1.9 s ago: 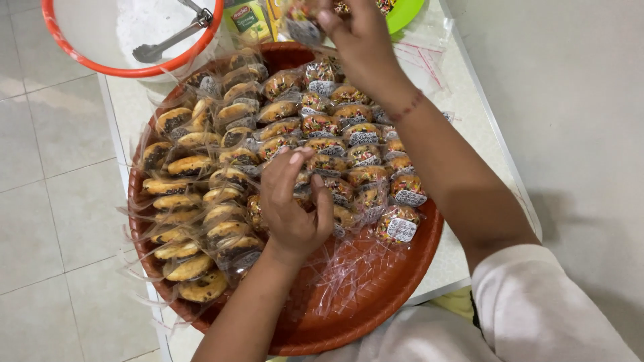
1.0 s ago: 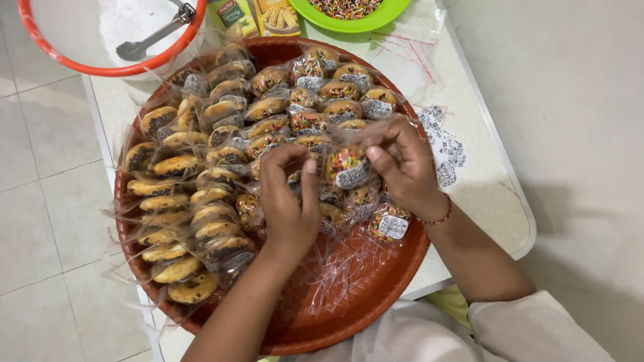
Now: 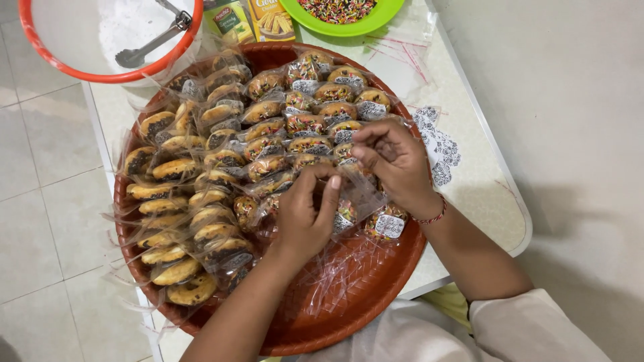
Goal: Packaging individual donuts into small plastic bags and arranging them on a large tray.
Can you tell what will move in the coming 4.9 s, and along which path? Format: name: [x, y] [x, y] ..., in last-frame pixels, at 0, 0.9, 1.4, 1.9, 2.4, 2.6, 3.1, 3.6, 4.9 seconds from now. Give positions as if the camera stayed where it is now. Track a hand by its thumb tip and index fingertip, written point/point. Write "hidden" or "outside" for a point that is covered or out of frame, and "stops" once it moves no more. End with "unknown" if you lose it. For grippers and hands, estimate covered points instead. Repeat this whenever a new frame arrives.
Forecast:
bagged sprinkle donut: [347, 206] [345, 204] [314, 181] [311, 174] [317, 175] [318, 175] [333, 183] [337, 190] [340, 178]
thin clear adhesive backing strip: hidden hidden [379, 135] [363, 198] [358, 191] hidden hidden hidden hidden
left hand: [337, 181]/[339, 177] [340, 180]/[345, 181] [278, 160]/[283, 157] [270, 160]/[271, 162] [273, 163]/[275, 163] [274, 164]/[276, 162] [298, 166]/[299, 163] [305, 171]/[304, 169] [304, 162]/[283, 159]
right hand: [356, 149]/[356, 134] [347, 174]/[346, 173] [409, 114]/[407, 115] [370, 181]/[362, 185] [366, 171]/[354, 171] [375, 155]/[365, 154] [360, 167]/[360, 162] [351, 178]/[349, 172] [364, 160]/[344, 162]

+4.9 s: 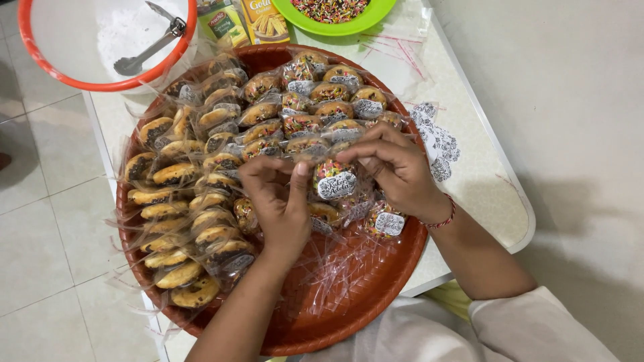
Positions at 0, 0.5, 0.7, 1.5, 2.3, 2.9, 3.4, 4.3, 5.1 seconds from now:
bagged sprinkle donut: [334, 178] [337, 163] [339, 159] [343, 164] [358, 131] [263, 34] [265, 65] stops
left hand: [299, 162]/[278, 160] [319, 171]/[312, 143] [330, 178]/[309, 136] [330, 176]/[320, 162] [308, 167]/[284, 151] [306, 173]/[296, 161] [311, 171]/[294, 152] [316, 169]/[299, 150] [316, 170]/[300, 149]
right hand: [358, 159]/[338, 161] [345, 174]/[347, 129] [342, 176]/[347, 121] [347, 176]/[351, 147] [358, 146]/[357, 110] [271, 46]/[267, 20] [313, 93]/[299, 39] [368, 123]/[364, 80] [366, 125]/[360, 85]

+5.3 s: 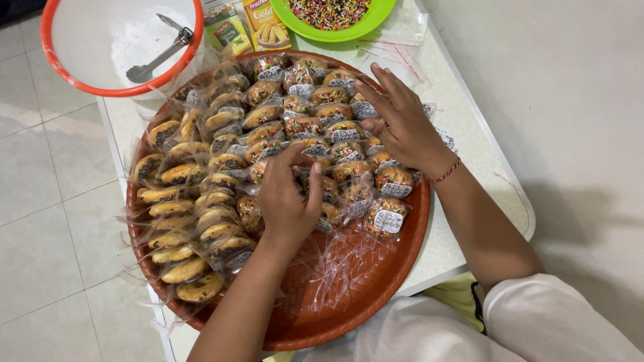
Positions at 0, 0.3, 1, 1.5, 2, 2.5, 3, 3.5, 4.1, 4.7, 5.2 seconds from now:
bagged sprinkle donut: [250, 213] [250, 213] [250, 213] [250, 213] [250, 213] [250, 213] [250, 213] [250, 213] [250, 213] [250, 213] [236, 192]
left hand: [317, 165]/[302, 146] [316, 165]/[302, 147] [316, 165]/[299, 146] [315, 164]/[299, 145] [314, 164]/[297, 144] [313, 163]/[297, 144] [314, 163]/[297, 143] [311, 163]/[295, 142] [373, 250]/[379, 248] [383, 267]/[382, 270] [346, 252]/[361, 245]
right hand: [364, 123]/[358, 84] [363, 123]/[358, 85] [364, 123]/[357, 85] [365, 125]/[357, 85] [365, 124]/[358, 86] [364, 123]/[358, 86] [363, 123]/[358, 85] [376, 103]/[371, 61] [245, 116]/[243, 121] [267, 173]/[237, 181] [257, 166]/[257, 163]

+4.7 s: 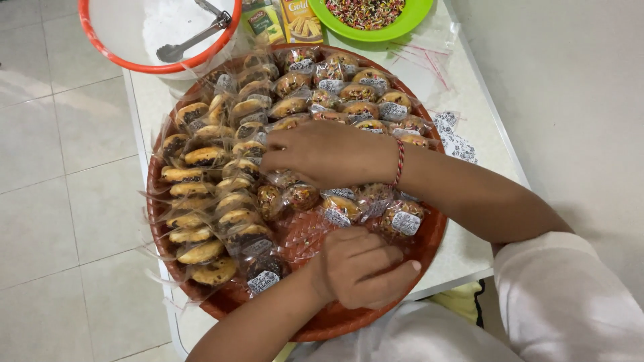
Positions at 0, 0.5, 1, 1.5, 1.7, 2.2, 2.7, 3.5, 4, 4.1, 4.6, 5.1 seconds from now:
bagged sprinkle donut: [269, 200] [273, 176] [366, 161] [354, 152] [325, 144] [323, 141] [331, 148] [341, 147] [353, 153] stops
white printed paper label: hidden hidden hidden hidden hidden hidden [444, 123] [455, 127] [442, 82] [427, 86] [394, 125] [368, 141]
left hand: [414, 263]/[413, 266] [374, 246]/[391, 240] [352, 174]/[336, 132] [338, 155]/[325, 129] [300, 142]/[303, 122] [329, 146]/[299, 119] [302, 141]/[315, 123] [338, 155]/[320, 129] [356, 166]/[324, 125] [357, 168]/[326, 124] [350, 165]/[326, 124] [348, 165]/[318, 123]
right hand: [295, 163]/[265, 167] [297, 152]/[299, 149] [377, 144]/[365, 139] [366, 124]/[357, 113] [428, 73]/[425, 62] [451, 139]/[445, 128] [453, 145]/[447, 140] [462, 118]/[453, 111] [456, 76]/[458, 63] [441, 74]/[443, 67] [401, 113]/[398, 109] [380, 127]/[377, 121]

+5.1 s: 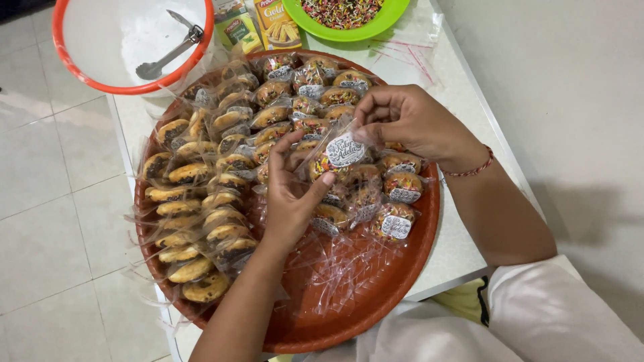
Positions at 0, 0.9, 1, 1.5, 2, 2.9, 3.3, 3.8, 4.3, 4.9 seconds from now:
bagged sprinkle donut: [332, 167] [327, 155] [327, 157] [318, 155] [338, 162] [334, 174] [334, 177] [322, 200] [347, 206] [349, 206]
white printed paper label: [345, 151] [330, 161] [330, 164] [322, 163] [326, 172] [333, 189] [334, 189] [318, 211] hidden hidden
left hand: [327, 176]/[295, 135] [329, 169]/[295, 134] [329, 170]/[295, 134] [321, 171]/[295, 133] [340, 179]/[288, 125] [303, 166]/[304, 166] [313, 166]/[312, 159] [310, 166]/[313, 164] [346, 182]/[344, 178] [342, 179]/[338, 173]
right hand: [356, 136]/[353, 129] [351, 137]/[341, 139] [351, 147]/[344, 144] [363, 133]/[358, 92] [343, 171]/[337, 135] [341, 187]/[339, 156] [337, 187]/[340, 160] [358, 167]/[353, 122] [346, 178]/[342, 172] [347, 179]/[346, 176]

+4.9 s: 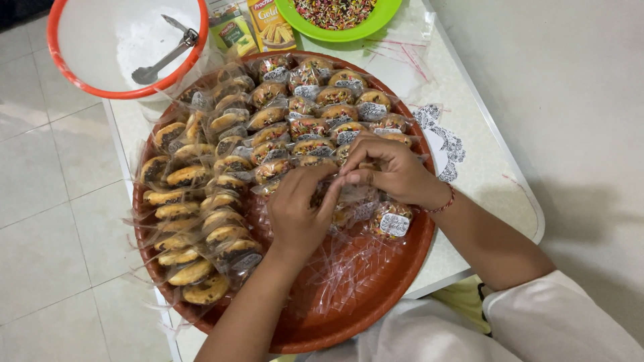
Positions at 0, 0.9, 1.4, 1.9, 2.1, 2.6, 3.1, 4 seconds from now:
bagged sprinkle donut: [347, 204] [316, 181] [311, 171] [316, 172] [319, 172] stops
white printed paper label: hidden [318, 191] [313, 178] [319, 180] [321, 181] stops
thin clear adhesive backing strip: hidden [384, 125] [360, 197] [362, 176] [366, 139] [361, 156] [366, 197] hidden
left hand: [339, 177]/[335, 171] [289, 159]/[294, 162] [278, 154]/[284, 155] [286, 156]/[288, 156] [290, 157]/[294, 157] [288, 157]/[292, 155] [289, 157]/[292, 157] [292, 162]/[294, 160]
right hand: [344, 177]/[343, 174] [412, 103]/[411, 107] [365, 185]/[364, 180] [381, 163]/[356, 167] [382, 163]/[359, 165] [364, 173]/[378, 176] [377, 187]/[366, 187] [369, 164]/[359, 156]

